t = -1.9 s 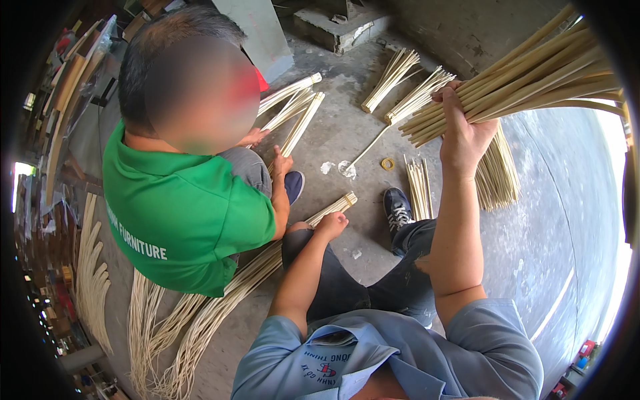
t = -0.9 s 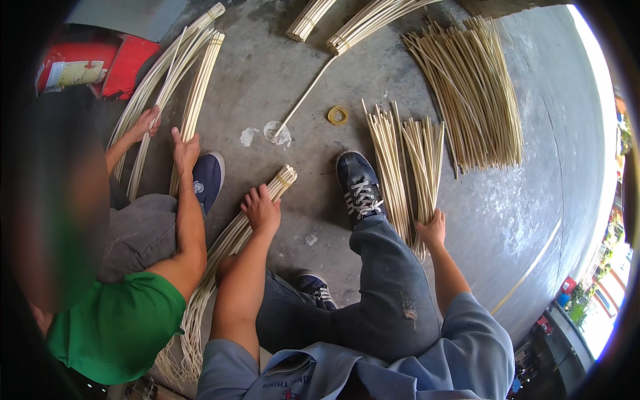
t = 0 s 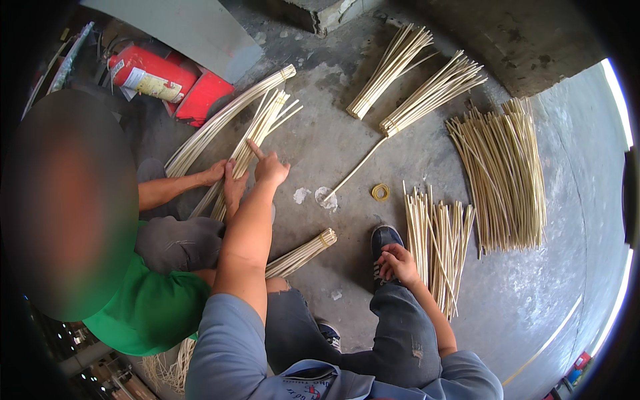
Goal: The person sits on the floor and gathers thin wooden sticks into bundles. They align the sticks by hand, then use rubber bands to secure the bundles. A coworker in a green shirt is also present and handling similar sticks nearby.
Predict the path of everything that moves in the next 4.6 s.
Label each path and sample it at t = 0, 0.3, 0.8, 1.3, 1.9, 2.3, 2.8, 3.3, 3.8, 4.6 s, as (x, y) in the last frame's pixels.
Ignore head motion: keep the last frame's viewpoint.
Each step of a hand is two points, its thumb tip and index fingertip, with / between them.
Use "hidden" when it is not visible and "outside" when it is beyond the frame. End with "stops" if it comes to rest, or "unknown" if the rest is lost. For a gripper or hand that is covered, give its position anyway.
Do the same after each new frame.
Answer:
left hand: (284, 163)/(272, 156) (283, 125)/(268, 126) (284, 105)/(270, 103) (316, 168)/(311, 154) (317, 169)/(306, 155) (285, 148)/(270, 130) (291, 120)/(285, 104) (291, 122)/(286, 104) (292, 125)/(286, 107) (345, 198)/(347, 190)
right hand: (383, 253)/(381, 250) (389, 250)/(387, 247) (386, 250)/(384, 248) (386, 250)/(384, 248) (387, 249)/(385, 247) (387, 250)/(385, 248) (390, 250)/(388, 250) (389, 249)/(387, 250) (389, 249)/(386, 249) (415, 255)/(414, 256)

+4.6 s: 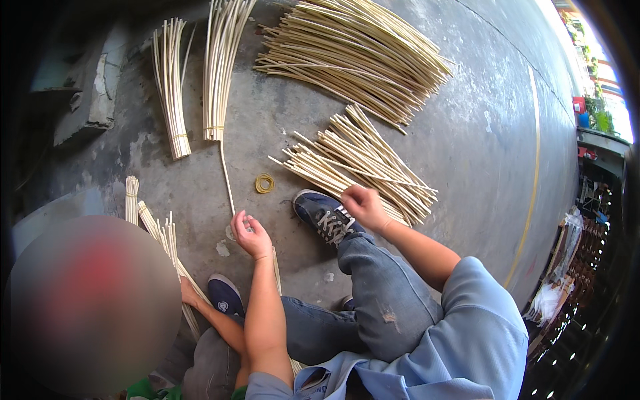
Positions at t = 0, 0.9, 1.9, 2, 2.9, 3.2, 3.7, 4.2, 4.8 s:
bunch of short wooden sticks: (368, 168) (351, 183) (347, 181) (348, 182) (351, 171) (343, 171) stops
left hand: (248, 217)/(242, 210) (290, 196)/(279, 188) (314, 161)/(298, 148) (300, 171)/(283, 160) (294, 259)/(256, 250) (296, 251)/(254, 240) (301, 258)/(261, 246) unknown
right hand: (342, 197)/(343, 198) (365, 226)/(371, 180) (366, 212)/(374, 175) (369, 208)/(378, 173) (359, 186)/(361, 170) (312, 203)/(321, 211) (314, 209)/(327, 214) (310, 209)/(323, 216) (317, 201)/(330, 209)

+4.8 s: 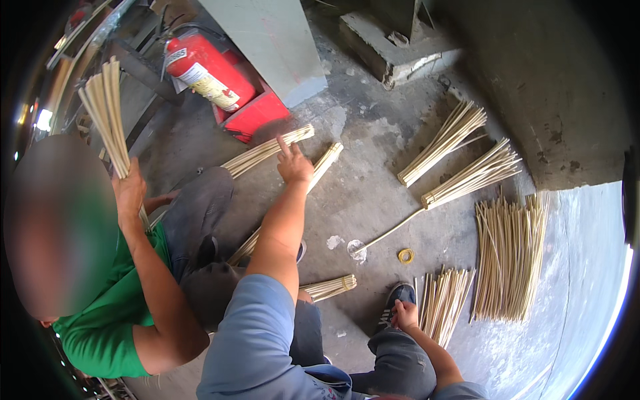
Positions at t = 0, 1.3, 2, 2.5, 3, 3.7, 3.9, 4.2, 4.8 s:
left hand: (305, 158)/(292, 143) (290, 177)/(275, 166) (318, 211)/(308, 204) (319, 209)/(310, 203) (326, 257)/(322, 247) (240, 308)/(240, 306) (221, 340)/(222, 337) (226, 367)/(233, 367) (246, 363)/(248, 362)
right hand: (396, 299)/(391, 311) (385, 302)/(381, 313) (388, 301)/(383, 312) (387, 299)/(382, 310) (386, 299)/(381, 310) (384, 286)/(386, 287) (375, 294)/(382, 291) (356, 296)/(366, 286) (330, 279)/(323, 262)

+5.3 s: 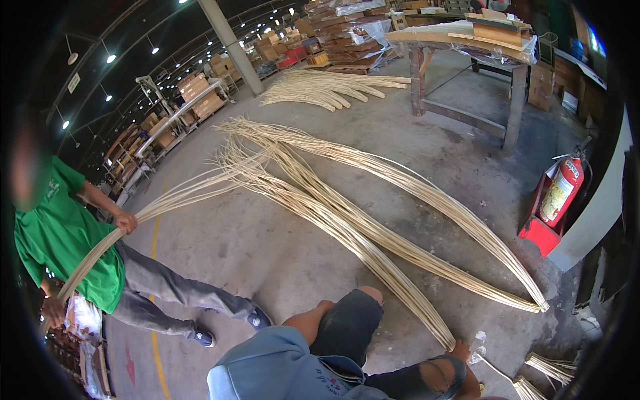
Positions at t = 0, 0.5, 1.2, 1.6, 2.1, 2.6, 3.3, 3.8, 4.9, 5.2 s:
bundle of long yellowish rattan sticks: (365, 225) (365, 225) (365, 225) (365, 225) (365, 225) (365, 225) (453, 281) (440, 273) (391, 228) (399, 230)
left hand: (347, 309)/(339, 309) (349, 301)/(341, 303) (381, 294)/(379, 299) (375, 290)/(374, 295) (381, 274)/(381, 278) (431, 259)/(431, 261) (491, 302)/(500, 294) (490, 319)/(498, 314) (474, 321)/(473, 321) (489, 331)/(489, 330)
right hand: (444, 352)/(457, 342) (450, 350)/(466, 342) (473, 386)/(479, 387) (475, 373)/(475, 375) (504, 369)/(499, 367) (487, 322)/(481, 322) (519, 320)/(514, 323) (535, 329)/(533, 324) (512, 314)/(506, 312) (527, 327)/(524, 323)

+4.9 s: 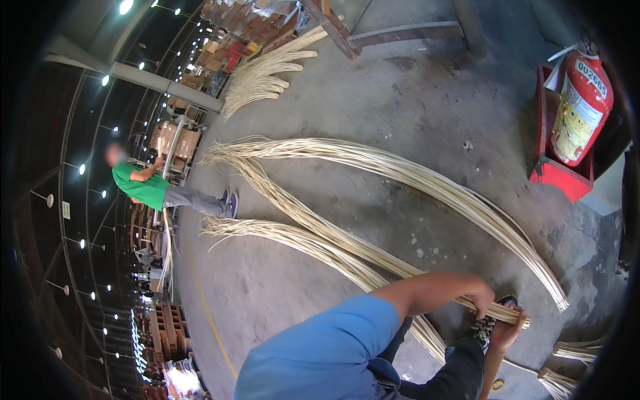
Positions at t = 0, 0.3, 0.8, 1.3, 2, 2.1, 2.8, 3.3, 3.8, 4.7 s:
bundle of long yellowish rattan sticks: (345, 240) (352, 242) (400, 261) (479, 308) (478, 315) (477, 316) (468, 313) (476, 315) (509, 302) (496, 310)
yellow rubber band: hidden hidden hidden (549, 324) (547, 328) (546, 328) (543, 333) (561, 356) (518, 355) (529, 335)
left hand: (477, 323)/(479, 319) (497, 335)/(499, 329) (515, 324)/(516, 316) (501, 328)/(503, 325) (501, 331)/(501, 327) (500, 330)/(501, 328) (497, 332)/(497, 329) (500, 334)/(502, 331) (507, 310)/(510, 302) (515, 316)/(515, 307)
right hand: (526, 312)/(519, 309) (547, 327)/(543, 320) (555, 322)/(567, 318) (547, 335)/(557, 329) (543, 337)/(549, 335) (544, 335)/(549, 335) (549, 335)/(552, 336) (569, 351)/(568, 350) (526, 352)/(526, 352) (531, 339)/(528, 343)

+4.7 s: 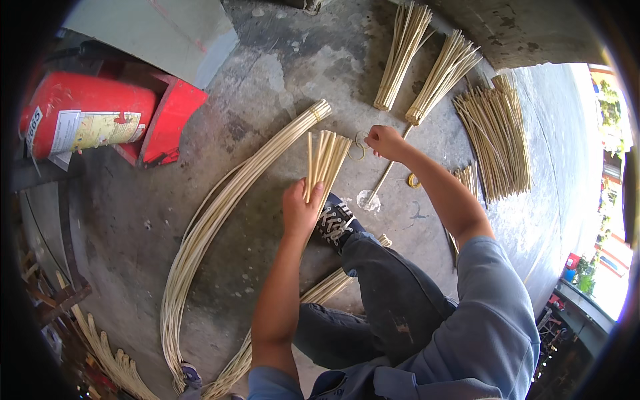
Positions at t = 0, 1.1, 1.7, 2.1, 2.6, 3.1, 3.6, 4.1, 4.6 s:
bundle of long yellowish rattan sticks: (310, 215) (296, 246) stops
bundle of long pale rattan sticks: (200, 232) (177, 280) (160, 270) (200, 215) (197, 222) (199, 224) (195, 229) (195, 232) (197, 235)
yellow rubber band: (359, 147) hidden hidden (365, 164) stops
left hand: (323, 185)/(314, 181) (304, 171)/(293, 161) (274, 128)/(274, 121) (270, 146)/(257, 139) (270, 149)/(258, 142) (273, 151)/(262, 143) (272, 150)/(261, 143) (275, 150)/(264, 144) (283, 154)/(270, 147)
right hand: (365, 142)/(370, 144) (331, 110)/(335, 99) (327, 93)/(330, 75) (322, 98)/(326, 89) (321, 100)/(324, 98) (323, 101)/(327, 101) (323, 105)/(329, 96) (325, 108)/(330, 100) (335, 102)/(335, 91)

